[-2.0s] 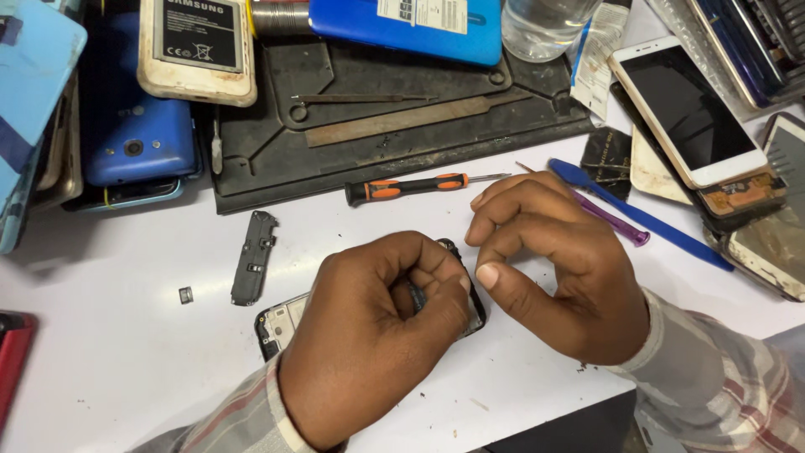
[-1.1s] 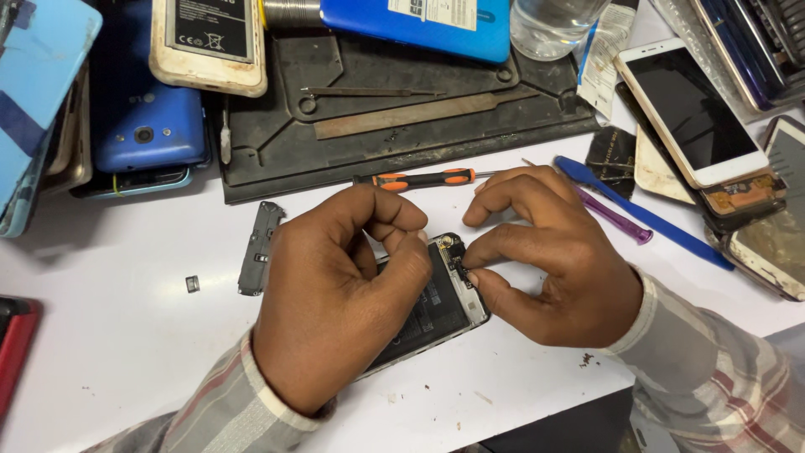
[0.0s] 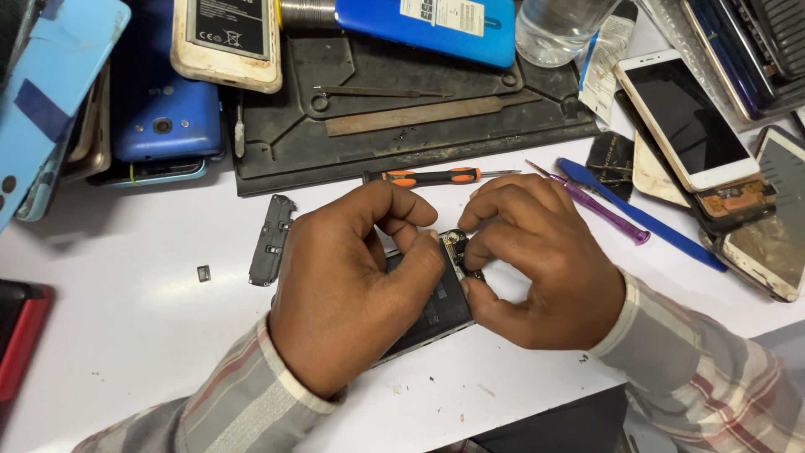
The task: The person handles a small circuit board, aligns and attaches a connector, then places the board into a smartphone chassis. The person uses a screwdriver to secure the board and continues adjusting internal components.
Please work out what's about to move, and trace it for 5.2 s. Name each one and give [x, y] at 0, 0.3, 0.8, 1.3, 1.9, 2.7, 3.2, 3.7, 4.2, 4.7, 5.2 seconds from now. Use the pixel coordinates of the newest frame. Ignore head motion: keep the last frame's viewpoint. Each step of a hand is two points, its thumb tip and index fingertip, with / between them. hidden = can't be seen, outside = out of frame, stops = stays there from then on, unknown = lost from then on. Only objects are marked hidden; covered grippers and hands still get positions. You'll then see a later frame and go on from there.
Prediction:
small black connector piece: [475, 273] [482, 274] [493, 275] [488, 279] [486, 293] [492, 296] [488, 300] [485, 303] [484, 307] [485, 307] [492, 278]
left hand: [429, 247]/[427, 223] [426, 248]/[425, 224] [479, 280]/[479, 271] [470, 282]/[471, 292] [475, 294]/[475, 300] [475, 290]/[475, 310] [479, 303]/[475, 315] [473, 307]/[470, 319] [473, 313]/[469, 325] [474, 313]/[467, 328] [453, 292]/[456, 280]
right hand: [474, 286]/[479, 270] [477, 279]/[483, 275] [516, 273]/[503, 280] [510, 293]/[504, 266] [499, 303]/[497, 285] [505, 305]/[508, 282] [506, 303]/[500, 291] [497, 316]/[497, 307] [498, 316]/[496, 305] [496, 316]/[493, 302] [505, 288]/[505, 278]

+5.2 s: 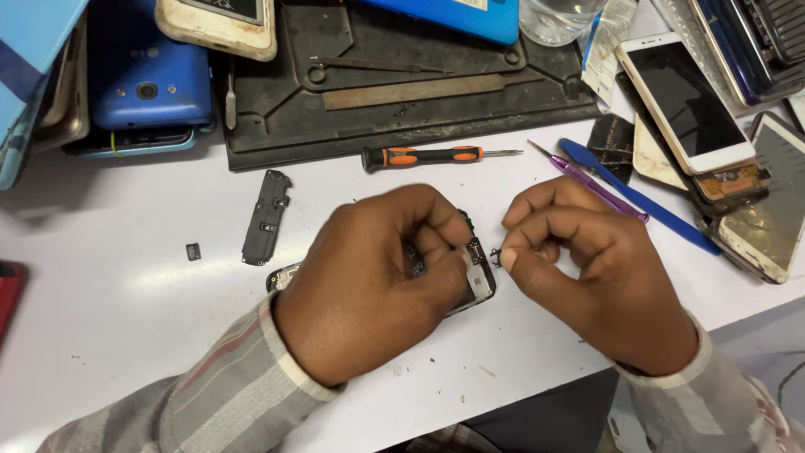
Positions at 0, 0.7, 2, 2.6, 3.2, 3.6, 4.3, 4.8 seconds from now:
small black connector piece: [496, 257] [476, 250] [475, 251] [475, 251] [475, 251] [475, 251] [474, 252] hidden
left hand: [459, 268]/[460, 256] [435, 259]/[438, 231] [438, 268]/[458, 222] [437, 273]/[465, 225] stops
right hand: [508, 267]/[508, 256] [486, 259]/[485, 249] [504, 261]/[481, 232] [498, 262]/[483, 230] [495, 261]/[479, 234] [507, 259]/[489, 235] [502, 260]/[486, 238] [506, 264]/[481, 246]

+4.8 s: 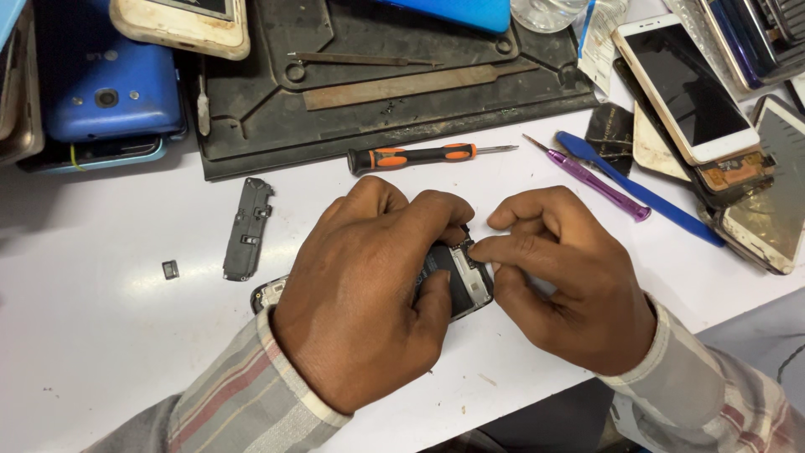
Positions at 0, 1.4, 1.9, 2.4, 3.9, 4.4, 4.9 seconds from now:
left hand: [432, 283]/[463, 226] [433, 279]/[461, 234] [427, 281]/[423, 274] [446, 305]/[438, 296] [433, 311]/[431, 287] [430, 316]/[429, 292] [429, 324]/[435, 298]
right hand: [507, 266]/[480, 249] [529, 249]/[510, 226] [531, 247]/[515, 223] [522, 265]/[511, 251] [500, 282]/[499, 265] stops

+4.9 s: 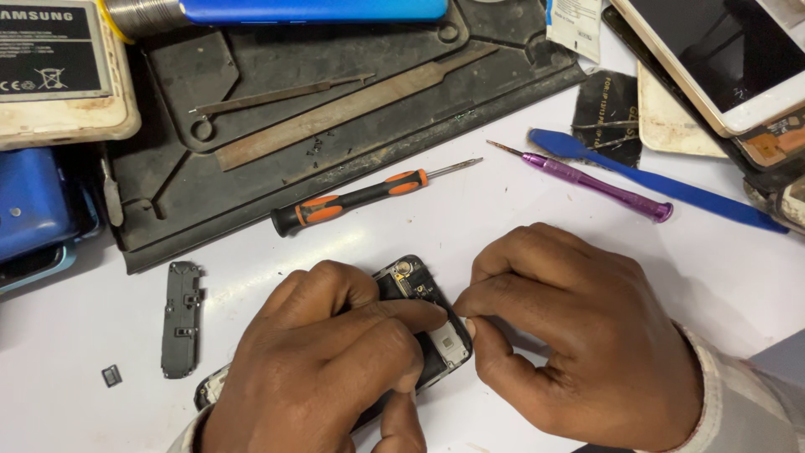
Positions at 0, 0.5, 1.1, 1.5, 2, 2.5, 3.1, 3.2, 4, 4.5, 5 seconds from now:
small black connector piece: [440, 308] [436, 308] [436, 308] [437, 310] [438, 311] [438, 315] [437, 313] [437, 310] [472, 245] [471, 249] [470, 252]
left hand: [393, 403]/[385, 384] [394, 355]/[372, 338] [419, 343]/[394, 270] [402, 334]/[392, 275] [400, 333]/[391, 281] [398, 335]/[392, 291] [398, 335]/[388, 292] [401, 336]/[389, 289] [365, 335]/[360, 294] [346, 333]/[350, 284] [349, 331]/[350, 282]
right hand: [478, 334]/[469, 317] [479, 332]/[470, 312] [485, 320]/[468, 304] [481, 328]/[445, 312] [472, 325]/[444, 288] [467, 327]/[442, 304] [465, 320]/[450, 295] [451, 316]/[458, 296] [484, 267]/[497, 278] [486, 315]/[437, 302] [475, 319]/[435, 309]

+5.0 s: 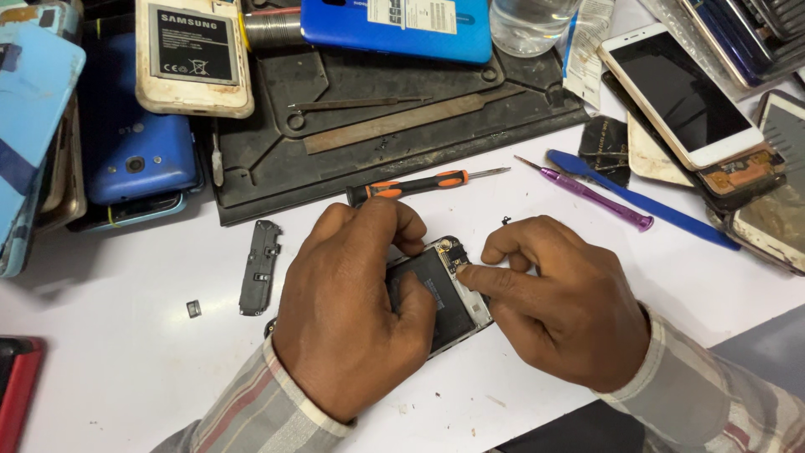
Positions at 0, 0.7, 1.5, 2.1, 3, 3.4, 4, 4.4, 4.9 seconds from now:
orange and black screwdriver: [423, 185] [423, 185] [423, 185] [422, 184] [498, 130] [506, 128] [511, 123] [504, 127] [523, 120]
left hand: [403, 282]/[411, 240] [405, 288]/[412, 240] [330, 227]/[320, 185] [305, 208]/[296, 168] [318, 219]/[310, 172] [321, 220]/[310, 170] [321, 222]/[314, 173] [325, 226]/[317, 173] [336, 229]/[330, 186]
right hand: [498, 292]/[469, 276] [525, 276]/[489, 267] [515, 257]/[503, 232] [470, 197]/[458, 166] [462, 158]/[467, 135] [471, 154]/[473, 147] [479, 144]/[478, 145] [472, 154]/[479, 164] [493, 147]/[487, 152]

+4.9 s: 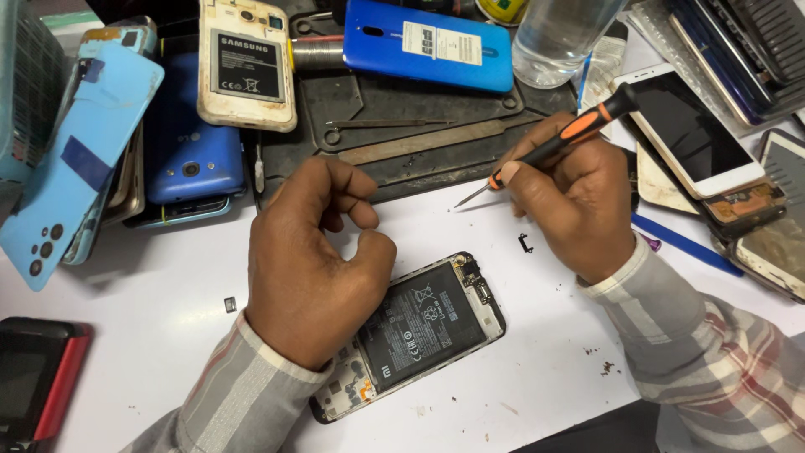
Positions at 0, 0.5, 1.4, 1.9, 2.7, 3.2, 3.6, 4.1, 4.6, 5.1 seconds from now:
orange and black screwdriver: [547, 148] [497, 168] [445, 203] stops
purple screwdriver: [648, 240] [648, 240] [648, 240] [648, 240] [648, 240] [585, 209] [590, 196] [572, 160] [583, 196] [576, 197]
left hand: [366, 237]/[363, 198] [367, 232]/[359, 191] [376, 238]/[368, 195] [438, 241]/[448, 236] [435, 242]/[441, 251] [416, 216]/[425, 233] [413, 213]/[426, 238] [406, 209]/[412, 232] [400, 213]/[413, 236] [403, 216]/[412, 237]
right hand: [513, 170]/[507, 174] [481, 190]/[485, 155] [454, 227]/[449, 213] [464, 222]/[468, 207] [454, 253]/[471, 233] [578, 219]/[584, 203] [578, 199]/[589, 187] [520, 197]/[508, 125] [568, 197]/[539, 195] [547, 204]/[521, 194]

